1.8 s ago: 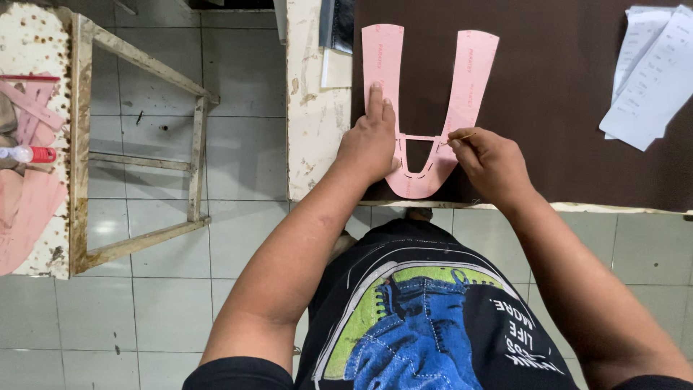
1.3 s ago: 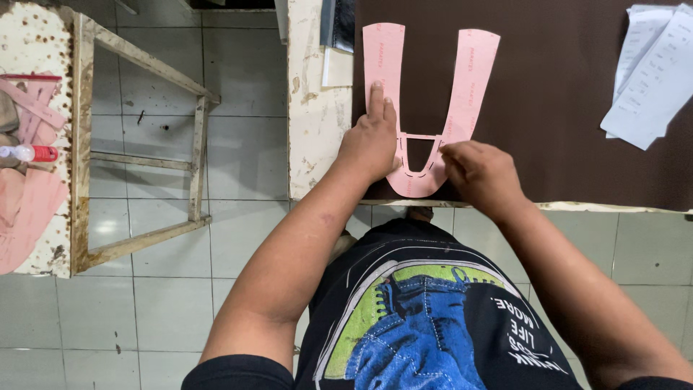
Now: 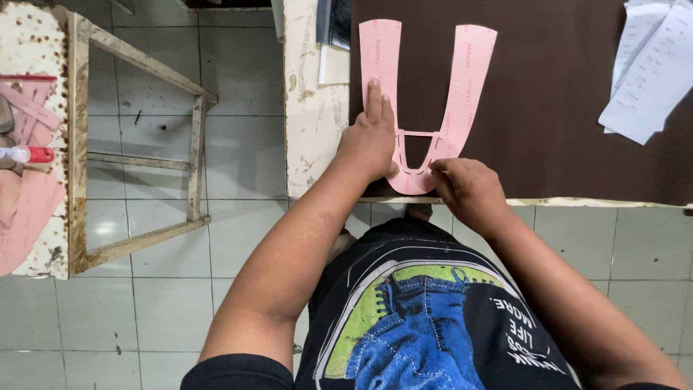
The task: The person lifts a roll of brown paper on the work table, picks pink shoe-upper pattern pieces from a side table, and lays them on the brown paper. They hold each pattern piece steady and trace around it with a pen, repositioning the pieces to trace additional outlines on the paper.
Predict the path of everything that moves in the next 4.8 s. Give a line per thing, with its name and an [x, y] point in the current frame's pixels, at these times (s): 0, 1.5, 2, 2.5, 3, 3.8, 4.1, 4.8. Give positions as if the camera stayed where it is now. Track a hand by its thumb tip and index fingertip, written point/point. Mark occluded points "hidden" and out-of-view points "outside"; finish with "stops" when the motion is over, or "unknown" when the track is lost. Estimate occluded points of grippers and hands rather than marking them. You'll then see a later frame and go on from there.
thin yellow pen: [437, 168] [417, 171] [417, 156] [415, 149] [407, 144] [437, 132] [448, 127] [461, 143]
right hand: [437, 176]/[438, 166] [417, 180]/[414, 169] [417, 164]/[413, 153] [416, 158]/[411, 148] [408, 151]/[407, 140] [405, 147]/[402, 135] [440, 131]/[438, 127] [450, 146]/[453, 140]

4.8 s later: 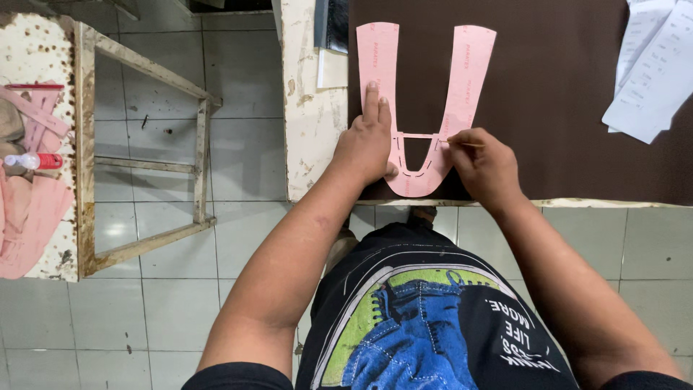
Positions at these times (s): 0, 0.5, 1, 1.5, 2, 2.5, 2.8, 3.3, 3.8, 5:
pink U-shaped shoe pattern piece: [418, 135] [415, 135] [408, 142] [395, 64] outside [489, 40] [474, 32] [472, 27] stops
thin yellow pen: [463, 143] [460, 138] [489, 142] [590, 78] [644, 76] [565, 105] [551, 94] [553, 86] [544, 95] [543, 89]
left hand: [389, 175]/[379, 98] [388, 176]/[377, 97] [373, 140]/[344, 125] [377, 80]/[377, 75] [432, 138]/[416, 100] [385, 156]/[384, 134] [395, 146]/[389, 109] [401, 132]/[394, 101] [387, 133]/[390, 103] [396, 134]/[396, 107]
right hand: [452, 146]/[455, 140] [456, 143]/[456, 139] [481, 138]/[466, 125] [623, 43]/[560, 68] [614, 79]/[613, 65] [542, 114]/[536, 103] [520, 103]/[522, 92] [522, 95]/[529, 87] [517, 97]/[523, 90] [521, 90]/[526, 83]

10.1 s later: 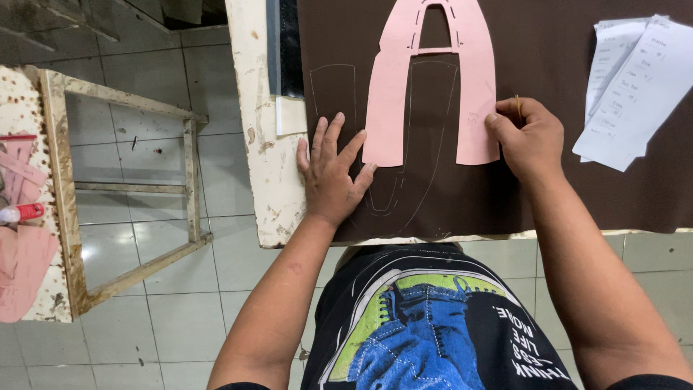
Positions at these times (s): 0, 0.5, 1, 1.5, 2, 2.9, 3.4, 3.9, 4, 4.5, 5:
pink U-shaped shoe pattern piece: [435, 51] [434, 51] [433, 52] [430, 53] [415, 63] [439, 55] [440, 55] [440, 55] [442, 55] [412, 81] [404, 77]
thin yellow pen: [518, 106] [517, 107] [516, 107] [511, 108] [478, 115] hidden hidden hidden [362, 148] hidden hidden
left hand: [373, 167]/[363, 137] [372, 167]/[362, 136] [373, 169]/[362, 138] [370, 170]/[368, 142] [434, 159]/[428, 112] [462, 150]/[463, 110] [466, 136]/[469, 98] [467, 136]/[469, 101] [468, 136]/[469, 101] [469, 154]/[463, 97] [467, 155]/[463, 97]
right hand: [493, 116]/[497, 112] [492, 116]/[496, 111] [491, 117]/[496, 112] [486, 118]/[492, 112] [461, 123]/[475, 108] [361, 146]/[361, 141] [358, 159]/[358, 151] [357, 162]/[355, 155] [357, 162]/[357, 154] [369, 64]/[373, 59] [376, 48]/[379, 46]

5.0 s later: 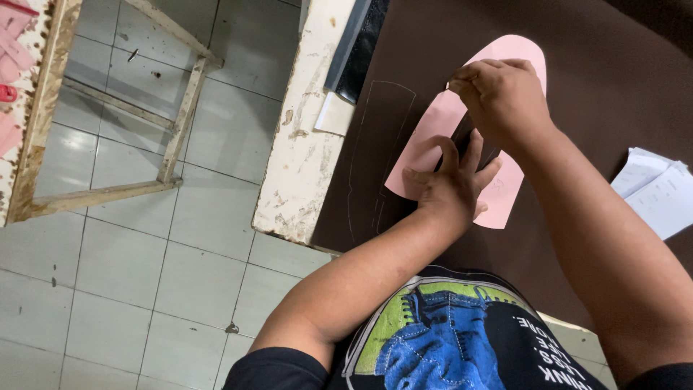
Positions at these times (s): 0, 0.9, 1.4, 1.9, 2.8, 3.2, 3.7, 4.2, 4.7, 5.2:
pink U-shaped shoe pattern piece: [455, 114] [490, 112] [491, 119] [481, 115] [476, 117] [472, 113] stops
thin yellow pen: hidden [524, 73] [525, 41] [501, 39] [539, 148] [512, 202] [507, 241] [471, 230] [472, 218] [500, 158]
left hand: [483, 208]/[501, 155] [481, 195]/[495, 147] [486, 148]/[472, 86] [501, 151]/[490, 89] [496, 160]/[510, 118] [480, 200]/[505, 112] [480, 203]/[505, 112] [479, 199]/[505, 111] [481, 182]/[507, 112] [478, 122]/[498, 113]
right hand: [449, 81]/[452, 79] [529, 37]/[509, 60] [520, 23]/[504, 32] [491, 27]/[494, 27] [543, 144]/[543, 141] [516, 206]/[518, 201] [505, 242]/[507, 237] [467, 235]/[470, 231] [470, 218]/[474, 215] [501, 158]/[506, 155]

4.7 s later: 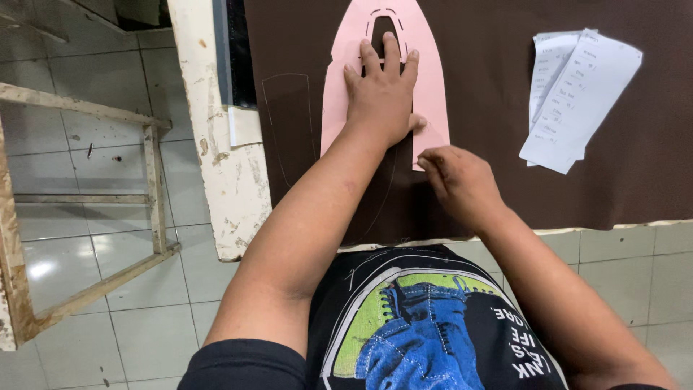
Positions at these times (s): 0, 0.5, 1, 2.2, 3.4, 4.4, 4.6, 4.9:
thin yellow pen: [423, 163] [423, 94] [419, 58] [437, 59] [408, 9] [401, 57] [397, 63] [394, 64]
left hand: [421, 125]/[413, 49] [392, 70]/[408, 53] [392, 68]/[406, 55] [362, 72]/[364, 68] [360, 74]/[366, 67] [354, 70]/[361, 65] stops
right hand: [421, 163]/[425, 159] [423, 93]/[427, 89] [418, 58]/[425, 53] [422, 63]/[421, 59] [395, 14]/[397, 11] [388, 65]/[386, 61] stops

